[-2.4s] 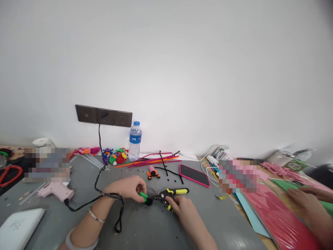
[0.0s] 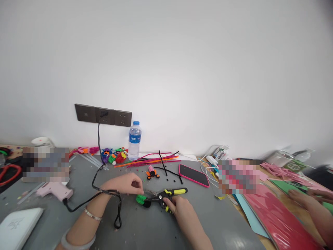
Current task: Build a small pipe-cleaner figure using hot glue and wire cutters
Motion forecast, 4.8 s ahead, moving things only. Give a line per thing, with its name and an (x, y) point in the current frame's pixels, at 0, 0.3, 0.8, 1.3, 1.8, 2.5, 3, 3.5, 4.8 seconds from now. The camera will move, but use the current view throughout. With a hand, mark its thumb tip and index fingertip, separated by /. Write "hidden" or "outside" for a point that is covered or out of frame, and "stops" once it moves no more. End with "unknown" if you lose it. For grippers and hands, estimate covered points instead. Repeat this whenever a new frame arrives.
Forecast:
green and black pipe-cleaner figure: (143, 201) (143, 201) (143, 201) (143, 201) (144, 201) (145, 198) (147, 195) (147, 188) (145, 163)
yellow and black wire cutters: (164, 198) (164, 198) (164, 198) (164, 197) (164, 198) (165, 196) (166, 194) (174, 185) (181, 191)
left hand: (144, 194)/(139, 196) (141, 199)/(140, 196) (145, 190)/(137, 193) (138, 210)/(142, 198) (138, 210)/(142, 198) (144, 203)/(143, 196) (147, 199)/(147, 193) (146, 193)/(145, 188) (144, 165)/(144, 161)
right hand: (166, 198)/(170, 211) (166, 198)/(170, 212) (166, 198)/(171, 212) (166, 198)/(171, 212) (166, 198)/(171, 213) (166, 197)/(174, 212) (167, 194)/(176, 208) (173, 194)/(179, 204) (152, 164)/(151, 160)

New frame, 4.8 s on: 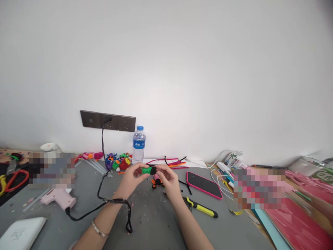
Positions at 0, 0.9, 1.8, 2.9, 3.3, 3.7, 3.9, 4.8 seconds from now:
right hand: (157, 171)/(156, 168) (157, 176)/(157, 171) (159, 175)/(158, 172) (158, 176)/(157, 173) (155, 179)/(155, 175) (154, 180)/(156, 177) (154, 179)/(156, 178) (155, 177)/(158, 176)

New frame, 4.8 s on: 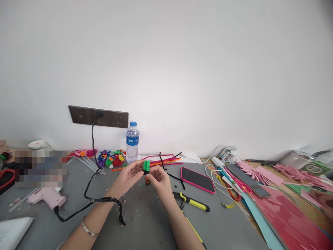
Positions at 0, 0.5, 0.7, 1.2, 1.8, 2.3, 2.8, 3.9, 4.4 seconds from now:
green and black pipe-cleaner figure: (146, 167) (145, 170) (143, 172) (147, 177) (143, 174) (145, 175) (150, 185) (150, 202) (150, 202)
yellow and black wire cutters: (181, 199) (181, 199) (181, 199) (181, 199) (181, 199) (181, 199) (178, 206) (177, 218) (175, 218)
left hand: (143, 171)/(146, 162) (144, 176)/(145, 164) (143, 176)/(144, 165) (145, 181)/(147, 171) (145, 181)/(143, 170) (145, 182)/(148, 167) (149, 194)/(154, 178) (148, 215)/(154, 198) (148, 214)/(154, 197)
right hand: (147, 174)/(150, 173) (147, 176)/(150, 175) (146, 178)/(148, 177) (152, 178)/(149, 169) (155, 174)/(150, 168) (160, 168)/(156, 165) (180, 218)/(182, 212) (184, 238)/(181, 234) (184, 239)/(181, 235)

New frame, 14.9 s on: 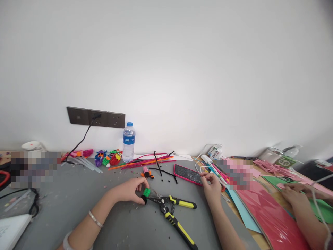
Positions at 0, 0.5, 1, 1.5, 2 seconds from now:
right hand: (203, 177)/(206, 179) (204, 174)/(207, 178) (198, 174)/(202, 178) (197, 179)/(200, 181) (198, 184)/(203, 187)

